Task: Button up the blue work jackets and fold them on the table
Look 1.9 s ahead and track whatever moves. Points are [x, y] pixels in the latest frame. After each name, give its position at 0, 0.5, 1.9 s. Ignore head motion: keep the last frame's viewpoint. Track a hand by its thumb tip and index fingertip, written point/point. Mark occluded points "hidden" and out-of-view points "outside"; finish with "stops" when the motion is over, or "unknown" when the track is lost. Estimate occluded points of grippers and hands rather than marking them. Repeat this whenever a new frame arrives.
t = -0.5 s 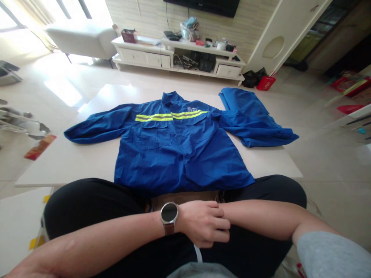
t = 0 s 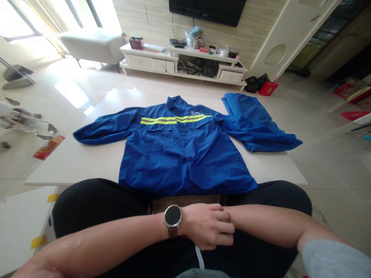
left hand: [222, 243]/[223, 242] [223, 242]/[219, 239] [219, 243]/[214, 235]

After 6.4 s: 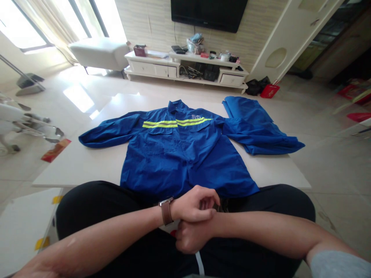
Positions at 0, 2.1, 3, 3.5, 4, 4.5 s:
left hand: [215, 215]/[218, 209] [200, 200]/[208, 189] [200, 196]/[206, 185] [200, 196]/[206, 186] [201, 197]/[207, 187] [201, 200]/[206, 190]

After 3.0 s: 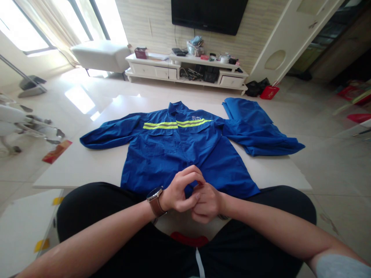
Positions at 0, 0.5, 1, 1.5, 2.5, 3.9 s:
left hand: [200, 197]/[206, 187] [200, 197]/[207, 187] [201, 199]/[207, 189] [201, 202]/[206, 191] [199, 179]/[201, 175] [186, 161]/[188, 157]
right hand: [190, 211]/[193, 210] [190, 211]/[193, 210] [190, 211]/[193, 210] [190, 211]/[190, 209] [193, 193]/[200, 201] [195, 153]/[198, 152]

